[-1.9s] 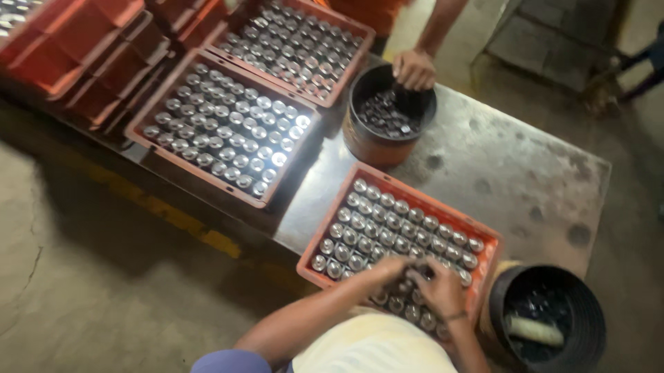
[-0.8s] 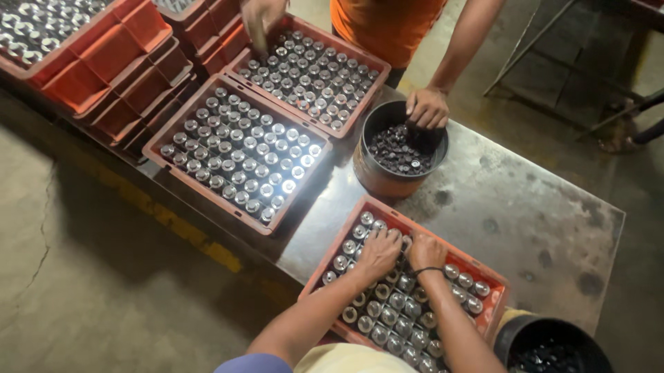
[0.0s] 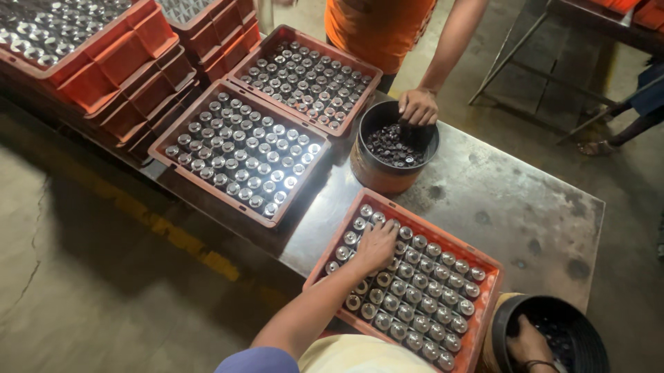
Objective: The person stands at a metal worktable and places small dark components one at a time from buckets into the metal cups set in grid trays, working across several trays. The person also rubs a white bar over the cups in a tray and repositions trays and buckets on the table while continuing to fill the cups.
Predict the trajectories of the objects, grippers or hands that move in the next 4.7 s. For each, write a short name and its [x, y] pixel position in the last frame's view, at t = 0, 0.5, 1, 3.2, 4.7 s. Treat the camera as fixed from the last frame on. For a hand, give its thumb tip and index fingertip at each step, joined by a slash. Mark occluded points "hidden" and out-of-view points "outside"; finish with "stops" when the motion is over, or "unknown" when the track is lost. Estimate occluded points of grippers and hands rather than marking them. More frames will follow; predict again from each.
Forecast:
handful of small dark components: hidden [544, 334] [405, 263] hidden hidden
left hand: [393, 245]/[395, 227] [415, 280]/[414, 268] [377, 261]/[376, 255] outside [352, 238]/[350, 232]
right hand: [498, 325]/[515, 305] [512, 323]/[519, 320] [394, 261]/[395, 255] [505, 317]/[510, 314] [372, 242]/[375, 234]

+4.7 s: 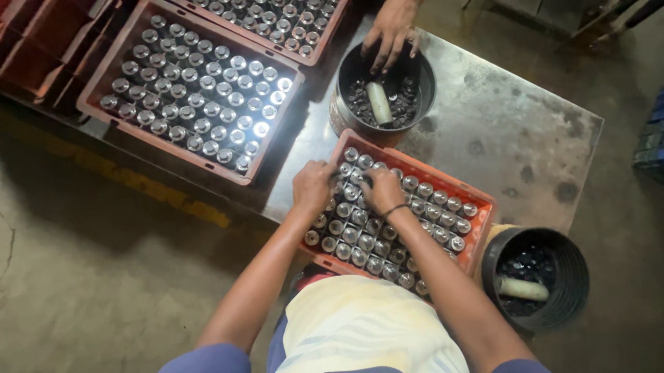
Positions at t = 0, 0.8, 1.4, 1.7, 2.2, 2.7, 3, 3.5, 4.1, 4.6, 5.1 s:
handful of small dark components: hidden hidden hidden hidden hidden hidden hidden hidden [512, 258] [398, 234] [349, 197]
left hand: [337, 181]/[334, 174] [345, 189]/[345, 175] [340, 172]/[340, 171] [336, 180]/[337, 180] [330, 203]/[336, 183] [335, 205]/[338, 180] [338, 202]/[337, 180] [336, 200]/[334, 189] [377, 235]/[378, 225] [392, 213]/[403, 233] [327, 199]/[329, 191]
right hand: [359, 182]/[362, 173] [352, 185]/[356, 174] [358, 192]/[362, 185] [354, 185]/[355, 176] [349, 186]/[353, 180] [354, 187]/[356, 174] [509, 216]/[525, 207] [484, 248]/[492, 233] [496, 247]/[504, 239] [396, 235]/[392, 225] [351, 199]/[350, 193]

